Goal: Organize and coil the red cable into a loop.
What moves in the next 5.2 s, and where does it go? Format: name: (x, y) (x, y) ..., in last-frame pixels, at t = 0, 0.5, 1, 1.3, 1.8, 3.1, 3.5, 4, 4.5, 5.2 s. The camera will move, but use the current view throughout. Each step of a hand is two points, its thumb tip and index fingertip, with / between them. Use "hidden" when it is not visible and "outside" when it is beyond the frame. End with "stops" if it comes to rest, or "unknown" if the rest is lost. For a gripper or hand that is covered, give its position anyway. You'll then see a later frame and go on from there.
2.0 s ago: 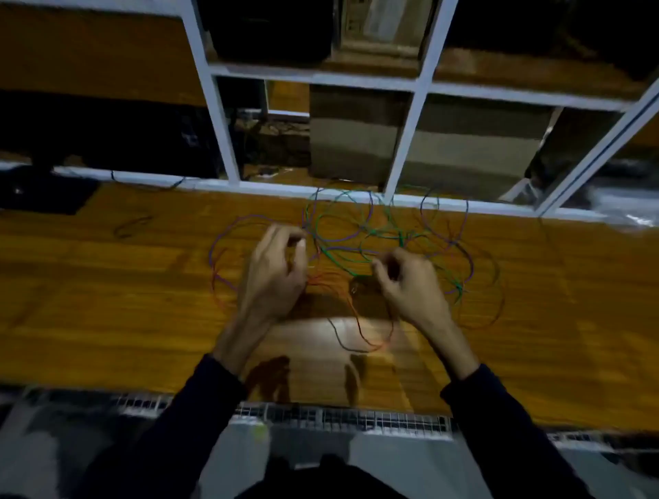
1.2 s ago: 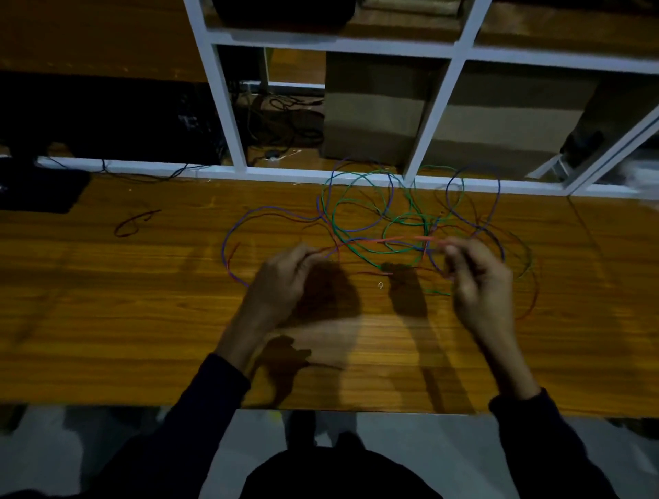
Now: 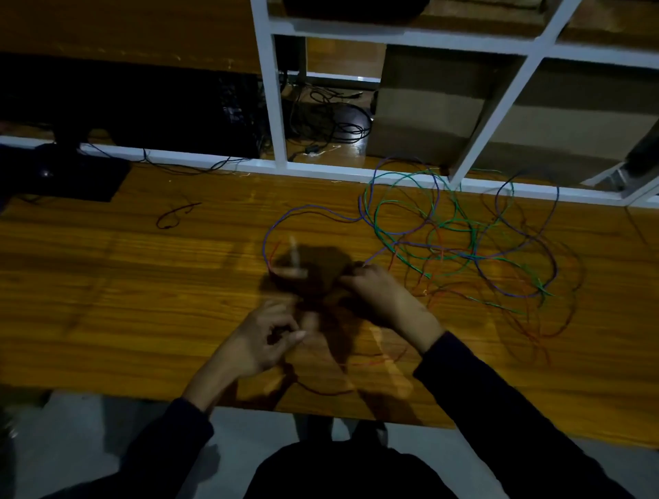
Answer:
red cable: (396, 303) (400, 292) (424, 223) (414, 203) (442, 180) (407, 207) (424, 213) (415, 168) (386, 189) (430, 231)
blue cable: (402, 242) (402, 242) (376, 232) (373, 237) (378, 241) (442, 248) stops
left hand: (307, 330)/(294, 341) (305, 324)/(305, 302) (359, 228)/(365, 237) (389, 219)/(397, 215) (362, 220)/(361, 227) (382, 185)/(397, 179) (404, 212)/(412, 234) (327, 169)/(343, 177) (395, 193)/(411, 202) (435, 212)/(414, 226)
right hand: (343, 298)/(335, 285) (362, 300)/(357, 289) (446, 198)/(440, 197) (440, 192)/(436, 186) (471, 174)/(468, 168) (435, 216)/(434, 220) (442, 209)/(443, 213) (499, 181)/(495, 184) (409, 249)/(400, 243) (436, 223)/(406, 215)

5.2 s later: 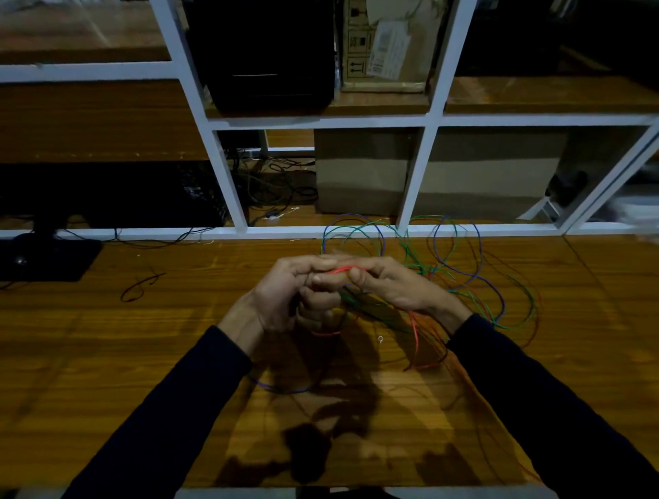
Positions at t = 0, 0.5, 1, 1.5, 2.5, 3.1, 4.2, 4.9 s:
red cable: (342, 283) (337, 284) (336, 269) (330, 278) (286, 253) (341, 272) (283, 259) (341, 264)
left hand: (340, 266)/(319, 282) (336, 246)/(310, 262) (302, 249)/(318, 256) (303, 250)/(334, 256) (264, 221)/(285, 214) (340, 259)/(355, 259) (249, 228)/(278, 223) (348, 258)/(359, 262)
right hand: (349, 275)/(328, 269) (339, 256)/(317, 264) (351, 248)/(340, 259) (344, 250)/(336, 258) (408, 297)/(397, 279) (359, 281)/(358, 282) (429, 265)/(425, 267) (371, 304)/(357, 296)

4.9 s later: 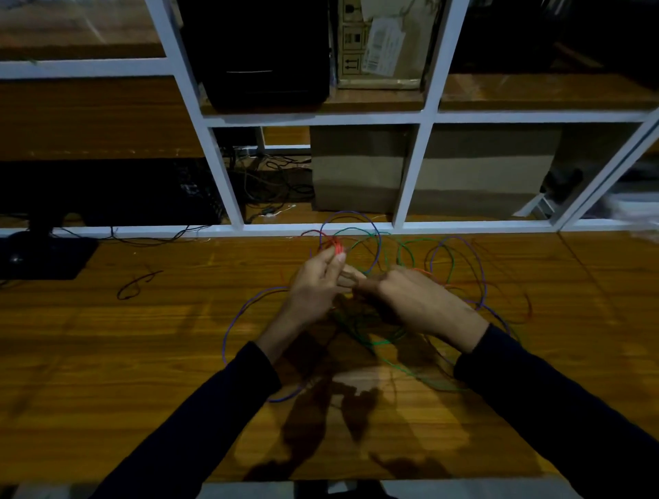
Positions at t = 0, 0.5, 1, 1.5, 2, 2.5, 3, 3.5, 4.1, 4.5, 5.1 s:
red cable: (336, 259) (339, 263) (283, 246) (221, 238) (287, 241) (316, 267) (272, 235) (257, 232) (310, 241) (333, 258) (339, 269)
left hand: (343, 254)/(354, 258) (350, 259)/(352, 251) (281, 230)/(285, 234) (211, 222)/(218, 226) (281, 221)/(286, 226) (288, 230)/(320, 244) (234, 206)/(265, 201) (217, 207)/(240, 200) (309, 230)/(320, 229) (334, 250)/(346, 251) (333, 254)/(347, 255)
right hand: (366, 299)/(351, 291) (377, 300)/(382, 283) (460, 215)/(451, 226) (513, 217)/(509, 228) (322, 237)/(324, 229) (359, 209)/(351, 212) (371, 263)/(369, 273) (398, 255)/(397, 255) (370, 301)/(367, 300) (343, 280)/(350, 296) (360, 249)/(358, 242)

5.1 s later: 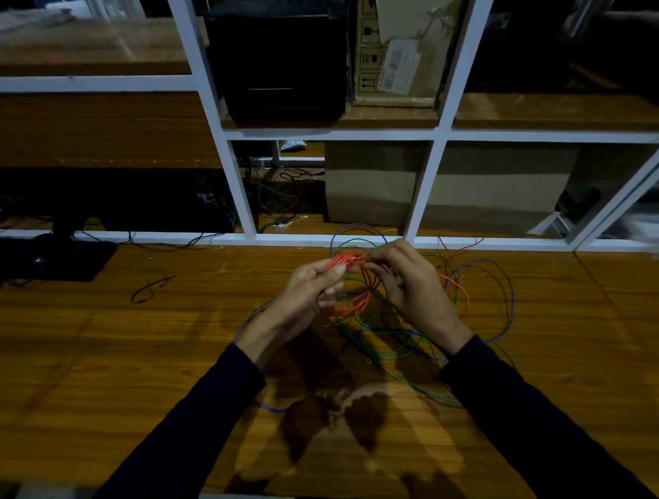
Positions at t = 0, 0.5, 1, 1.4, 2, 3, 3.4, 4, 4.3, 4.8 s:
red cable: (350, 283) (330, 266) (317, 268) (310, 299) (293, 252) (292, 257) (308, 264) (238, 240) (274, 241) (317, 278)
left hand: (344, 268)/(358, 269) (335, 262)/(338, 271) (315, 263)/(318, 273) (289, 274)/(288, 288) (284, 236)/(295, 232) (288, 243)/(297, 248) (290, 242)/(302, 243) (202, 237)/(199, 224) (279, 232)/(289, 232) (320, 270)/(329, 279)
right hand: (371, 264)/(369, 256) (353, 276)/(354, 284) (395, 257)/(394, 259) (430, 235)/(427, 239) (383, 298)/(380, 294) (417, 241)/(414, 226) (355, 231)/(366, 211) (395, 234)/(391, 228) (346, 267)/(359, 282) (371, 256)/(367, 259)

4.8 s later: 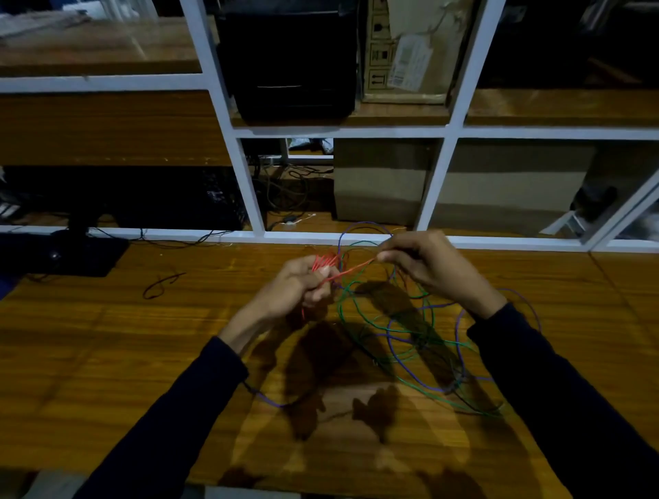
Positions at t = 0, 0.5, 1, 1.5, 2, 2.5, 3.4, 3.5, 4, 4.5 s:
red cable: (324, 276) (296, 241) (291, 239) (344, 289) (328, 292) (297, 270) (299, 275) (302, 275) (304, 259) (270, 243)
green cable: (407, 327) (407, 327) (407, 327) (407, 327) (407, 327) (407, 327) (410, 322) (409, 321) (406, 346) (406, 346)
left hand: (328, 268)/(337, 277) (260, 218)/(284, 210) (276, 220)/(289, 213) (336, 274)/(348, 284) (312, 267)/(318, 277) (276, 247)/(285, 255) (280, 252)/(281, 264) (285, 251)/(284, 264) (273, 235)/(267, 246) (232, 224)/(228, 236)
right hand: (379, 254)/(375, 257) (420, 238)/(413, 243) (374, 314)/(375, 315) (385, 257)/(392, 275) (419, 272)/(419, 276) (433, 288)/(425, 291) (454, 286)/(437, 269) (466, 275)/(455, 257) (348, 291)/(346, 278) (421, 252)/(417, 255)

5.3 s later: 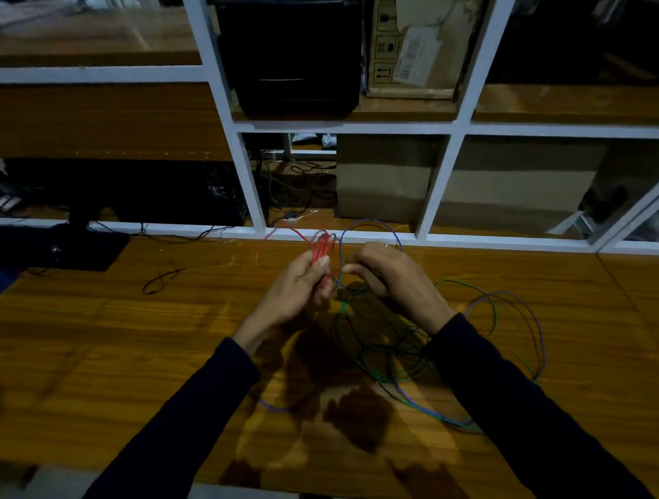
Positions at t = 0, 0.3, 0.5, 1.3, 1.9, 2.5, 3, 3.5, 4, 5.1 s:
red cable: (323, 257) (344, 290) (343, 292) (314, 273) (279, 269) (305, 279) (332, 293) (334, 307) (344, 309) (313, 314)
left hand: (327, 258)/(329, 274) (326, 262)/(332, 280) (321, 260)/(312, 276) (292, 235)/(299, 258) (245, 231)/(246, 255) (296, 248)/(302, 266) (322, 261)/(328, 280) (316, 257)/(317, 287) (331, 262)/(326, 287) (292, 279)/(305, 295)
right hand: (345, 268)/(352, 267) (360, 242)/(359, 242) (358, 246)/(350, 250) (320, 260)/(320, 262) (372, 253)/(368, 260) (334, 314)/(326, 313) (335, 263)/(334, 243) (328, 266)/(329, 278) (341, 269)/(332, 283) (315, 276)/(311, 287)

